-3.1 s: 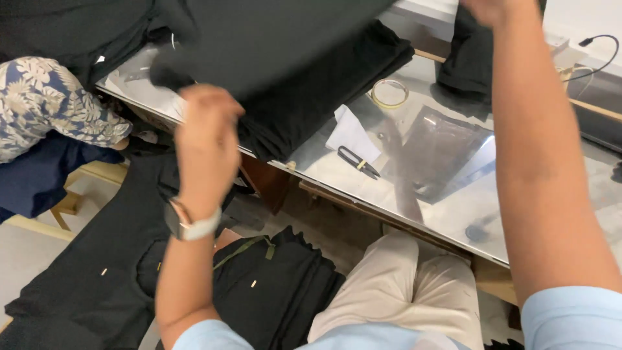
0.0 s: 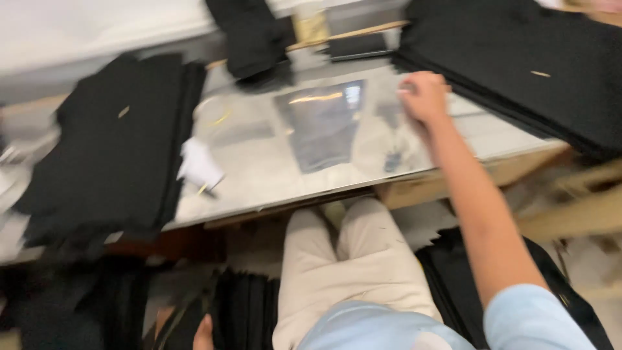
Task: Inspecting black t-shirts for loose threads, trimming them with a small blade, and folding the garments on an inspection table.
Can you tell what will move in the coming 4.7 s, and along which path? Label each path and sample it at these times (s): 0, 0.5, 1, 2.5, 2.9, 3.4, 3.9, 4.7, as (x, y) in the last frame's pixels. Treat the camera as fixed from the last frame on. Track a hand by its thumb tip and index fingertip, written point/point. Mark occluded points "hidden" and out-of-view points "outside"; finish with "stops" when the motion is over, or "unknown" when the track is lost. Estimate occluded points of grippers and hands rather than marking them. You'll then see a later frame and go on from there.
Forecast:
black t-shirt: (192, 323) outside outside (359, 102) (341, 162) stops
black and yellow thread snips: (205, 189) (205, 189) (205, 189) (205, 189) (205, 189) (205, 199) (254, 139) (292, 107)
left hand: (218, 288)/(220, 282) (209, 322)/(213, 312) (329, 269)/(336, 261) (198, 176)/(213, 163) (231, 221)/(236, 204) (212, 198)/(206, 200) (257, 141)/(251, 126) (291, 105)/(290, 113)
right hand: (402, 94)/(401, 86) (403, 91)/(403, 88) (372, 209)/(348, 174) (552, 106)/(513, 97) (404, 158)/(401, 148) (303, 109)/(306, 92) (312, 125)/(312, 90) (307, 106)/(305, 102)

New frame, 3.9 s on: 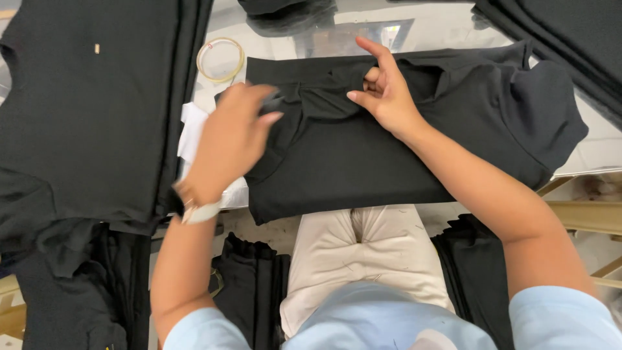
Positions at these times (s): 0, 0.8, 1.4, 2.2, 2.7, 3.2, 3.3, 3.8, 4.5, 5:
black t-shirt: (384, 146) (378, 141) (375, 140) stops
black and yellow thread snips: (269, 102) (321, 57) (328, 78) (309, 57) (312, 63) (308, 59) (314, 66) (310, 65) (317, 76) (310, 62)
left hand: (277, 114)/(269, 91) (325, 61)/(321, 71) (333, 78)/(321, 78) (326, 54)/(314, 62) (332, 65)/(329, 64) (327, 58)/(320, 59) (332, 68)/(325, 64) (322, 66)/(306, 58) (330, 77)/(316, 70) (322, 63)/(315, 52)
right hand: (350, 91)/(357, 41) (343, 59)/(340, 51) (356, 62)/(359, 68) (340, 68)/(357, 58) (336, 96)/(350, 28) (337, 99)/(347, 29) (336, 99)/(347, 28) (337, 98)/(348, 27) (336, 100)/(342, 30) (337, 97)/(343, 27)

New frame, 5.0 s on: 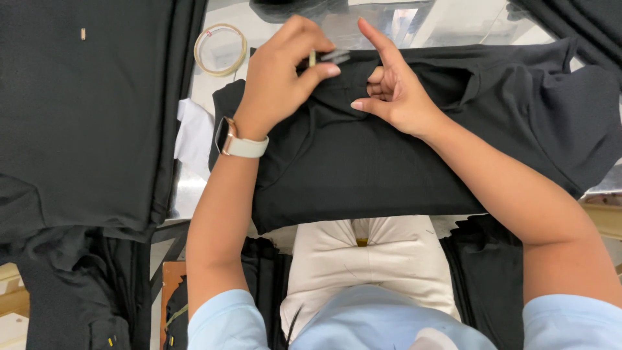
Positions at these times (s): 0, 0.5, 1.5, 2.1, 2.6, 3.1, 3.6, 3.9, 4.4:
black t-shirt: (389, 146) (388, 146) (388, 147) (391, 147) (393, 139) (389, 139) (407, 138) (403, 142) (408, 138)
black and yellow thread snips: (322, 58) (339, 76) (325, 67) (317, 54) (296, 51) (273, 47) (288, 41) (395, 37) (391, 59)
left hand: (336, 64)/(329, 51) (331, 72)/(342, 68) (335, 72)/(324, 66) (332, 59)/(320, 52) (288, 35)/(283, 47) (306, 63)/(279, 37) (309, 58)/(292, 39) (394, 52)/(385, 44) (403, 77)/(381, 63)
right hand: (351, 102)/(362, 22) (348, 105)/(356, 28) (350, 101)/(359, 25) (352, 100)/(361, 21) (365, 88)/(373, 12) (370, 85)/(382, 10) unknown

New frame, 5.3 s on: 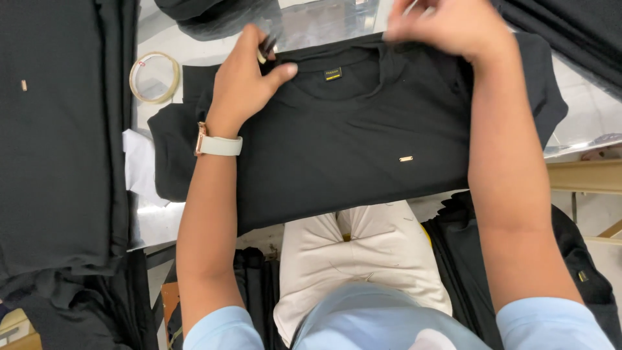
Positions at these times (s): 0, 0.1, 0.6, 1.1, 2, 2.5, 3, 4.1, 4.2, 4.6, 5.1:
black and yellow thread snips: (265, 50) (269, 54) (264, 52) (254, 46) (258, 57) (257, 53) (257, 54) (240, 50) (239, 50) (249, 51) (271, 56)
left hand: (290, 68)/(266, 53) (284, 72)/(266, 56) (281, 69)/(264, 55) (264, 69)/(254, 54) (272, 75)/(260, 63) (273, 71)/(261, 60) (273, 74)/(257, 61) (255, 63)/(241, 57) (255, 64)/(241, 57) (256, 66)/(248, 58) (267, 72)/(264, 59)
right hand: (399, 39)/(395, 23) (383, 53)/(383, 40) (391, 27)/(385, 27) (396, 19)/(389, 22) (305, 80)/(303, 87) (304, 90)/(306, 85) (386, 41)/(381, 34) (410, 36)/(400, 24) (410, 34)/(401, 23) (408, 43)/(393, 30) (403, 49)/(389, 35)

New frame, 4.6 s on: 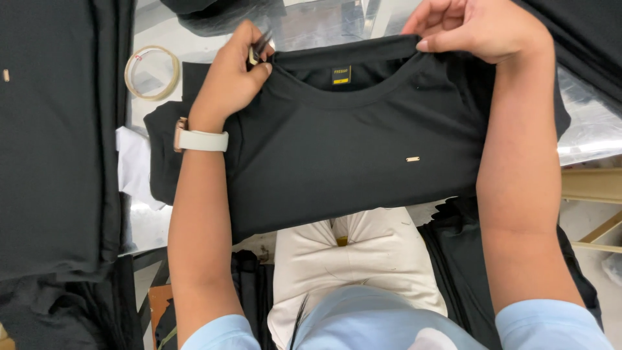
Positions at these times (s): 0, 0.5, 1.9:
black t-shirt: (350, 131) (351, 136) (355, 148)
black and yellow thread snips: (259, 49) (280, 55) (350, 87)
left hand: (265, 65)/(258, 56) (275, 71)/(272, 58) (349, 88)/(351, 89)
right hand: (420, 48)/(406, 35) (416, 55)/(403, 40) (380, 87)/(380, 82)

